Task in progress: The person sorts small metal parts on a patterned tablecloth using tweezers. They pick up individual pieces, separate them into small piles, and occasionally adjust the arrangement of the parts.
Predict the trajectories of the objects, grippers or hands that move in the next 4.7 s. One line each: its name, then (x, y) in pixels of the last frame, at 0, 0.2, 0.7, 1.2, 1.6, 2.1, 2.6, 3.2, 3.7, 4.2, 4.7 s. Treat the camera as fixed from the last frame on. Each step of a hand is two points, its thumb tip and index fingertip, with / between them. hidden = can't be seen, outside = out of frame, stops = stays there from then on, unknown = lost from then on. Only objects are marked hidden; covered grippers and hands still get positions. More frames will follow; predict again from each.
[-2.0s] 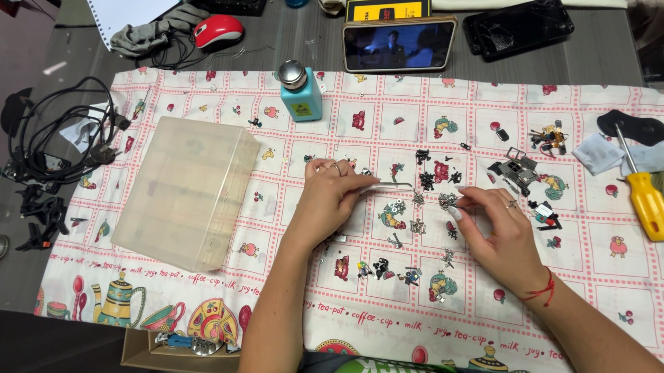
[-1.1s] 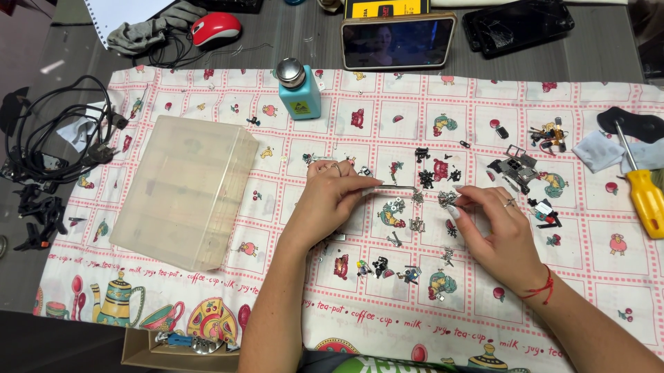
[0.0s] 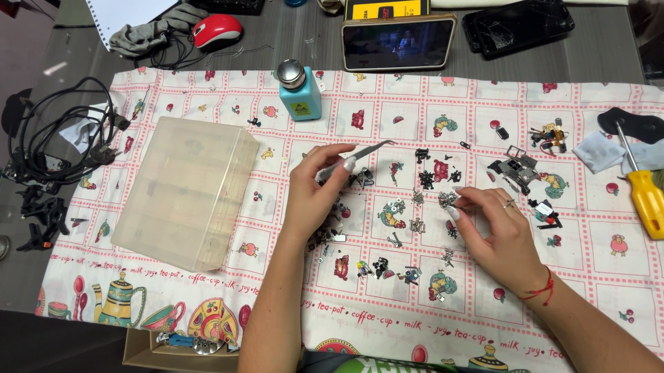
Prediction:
curved metal tweezers: (355, 157) (349, 152) (339, 150) (337, 155) (330, 160) (348, 166) (350, 168) (350, 167) (357, 171) (400, 193) (407, 189)
left hand: (353, 163)/(354, 145) (345, 156)/(347, 142) (341, 156)/(331, 144) (332, 155)/(322, 152) (336, 156)/(336, 154) (355, 165)/(350, 164) (357, 166)/(353, 164) (354, 165)/(353, 166) (364, 169)/(362, 168) (400, 197)/(402, 195) (410, 191)/(409, 189)
right hand: (457, 210)/(458, 192) (457, 211)/(458, 192) (456, 211)/(458, 192) (459, 214)/(459, 193) (460, 215)/(459, 195) (457, 215)/(457, 195) (460, 216)/(458, 194) (459, 216)/(459, 194) (466, 209)/(466, 190) (478, 201)/(481, 188) (481, 198)/(490, 184)

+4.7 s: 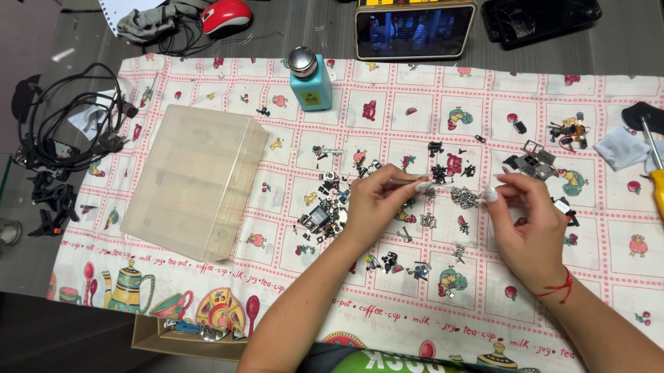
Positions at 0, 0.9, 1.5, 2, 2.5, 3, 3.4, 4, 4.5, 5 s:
curved metal tweezers: (417, 183) (407, 172) (333, 143) (318, 135) (322, 132) (341, 140) (348, 140) (343, 140) (343, 142) (349, 149)
left hand: (420, 186)/(419, 183) (409, 177)/(411, 168) (323, 134)/(327, 143) (319, 135)/(315, 139) (325, 134)/(321, 128) (347, 142)/(342, 133) (355, 147)/(352, 137) (349, 145)/(343, 137) (354, 145)/(339, 144) (361, 151)/(345, 152)
right hand: (493, 194)/(503, 180) (496, 194)/(510, 179) (488, 196)/(501, 181) (484, 200)/(498, 181) (483, 200)/(495, 182) (483, 201)/(493, 182) stops

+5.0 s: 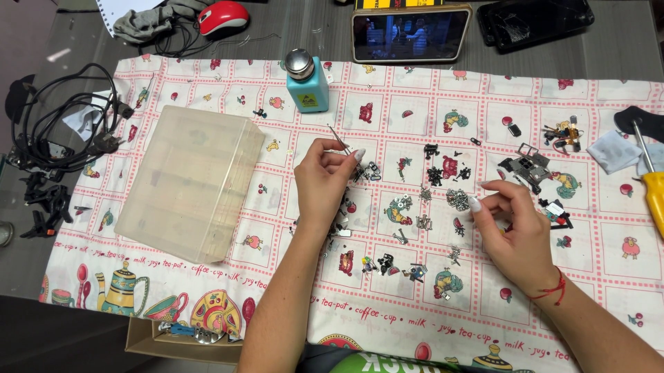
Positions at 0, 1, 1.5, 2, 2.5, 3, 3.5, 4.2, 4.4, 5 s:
curved metal tweezers: (348, 150) (347, 153) (345, 158) (378, 175) (451, 154) (444, 150) (433, 136) (314, 170) (289, 161) (323, 176)
left hand: (360, 153)/(344, 153) (362, 154)/(341, 161) (363, 155)/(341, 165) (394, 175)/(378, 183) (463, 155)/(442, 157) (457, 148)/(439, 150) (449, 134)/(435, 136) (330, 162)/(321, 161) (296, 150)/(290, 153) (340, 171)/(333, 172)
right hand: (479, 207)/(487, 188) (478, 209)/(485, 189) (479, 209)/(485, 191) (499, 202)/(505, 189) (500, 204)/(503, 200) (496, 206)/(499, 203) (497, 209)/(498, 204) (497, 209)/(499, 206) (497, 209)/(502, 202) (492, 210)/(497, 205)

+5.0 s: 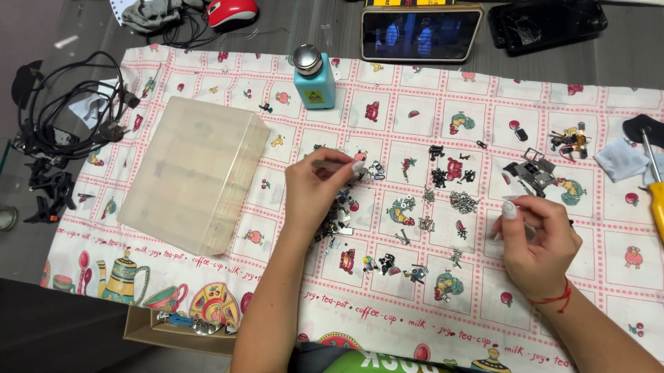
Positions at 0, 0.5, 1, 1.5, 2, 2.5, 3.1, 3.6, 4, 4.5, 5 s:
curved metal tweezers: (341, 167) (350, 170) (353, 170) (350, 169) (391, 184) (404, 191) (397, 187) (360, 168) (328, 152) (324, 130) (323, 146)
left hand: (359, 163)/(352, 164) (360, 166)/(355, 170) (361, 167)/(356, 170) (362, 164)/(357, 164) (401, 184)/(391, 181) (413, 193)/(404, 190) (410, 189)/(397, 185) (374, 171)/(355, 165) (331, 147)/(316, 157) (314, 140)/(323, 122) (317, 138)/(343, 134)

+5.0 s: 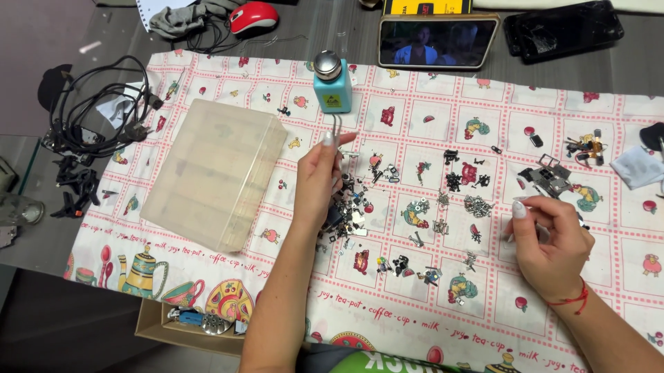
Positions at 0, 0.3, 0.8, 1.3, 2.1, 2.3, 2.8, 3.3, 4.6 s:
curved metal tweezers: (335, 145) (351, 159) (355, 165) (355, 163) (356, 168) (355, 168) (357, 169) (371, 161) (414, 186)
left hand: (330, 137)/(355, 134) (360, 160)/(365, 153) (362, 166)/(364, 158) (355, 166)/(366, 157) (359, 169)/(371, 160) (359, 171)/(369, 163) (363, 169)/(371, 163) (364, 166)/(379, 156) (409, 188)/(424, 182)

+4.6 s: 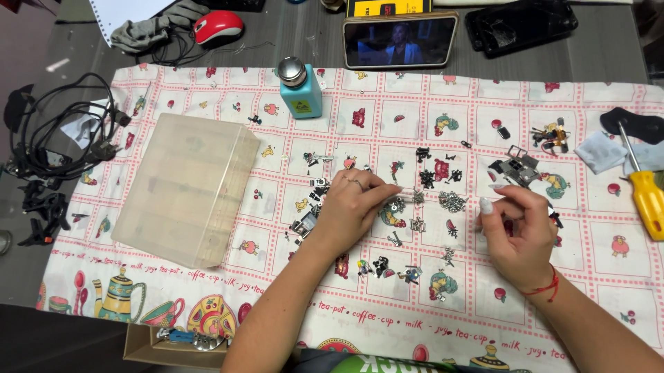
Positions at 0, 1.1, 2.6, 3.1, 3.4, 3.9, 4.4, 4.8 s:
curved metal tweezers: (388, 194) (341, 158) (325, 192) (326, 191) (372, 201) (388, 201) (390, 201) (340, 179)
left hand: (384, 195)/(398, 189) (345, 164)/(348, 146) (333, 191)/(335, 190) (338, 190)/(336, 190) (384, 201)/(381, 198) (398, 202)/(395, 199) (398, 204)/(399, 196) (353, 178)/(351, 173)

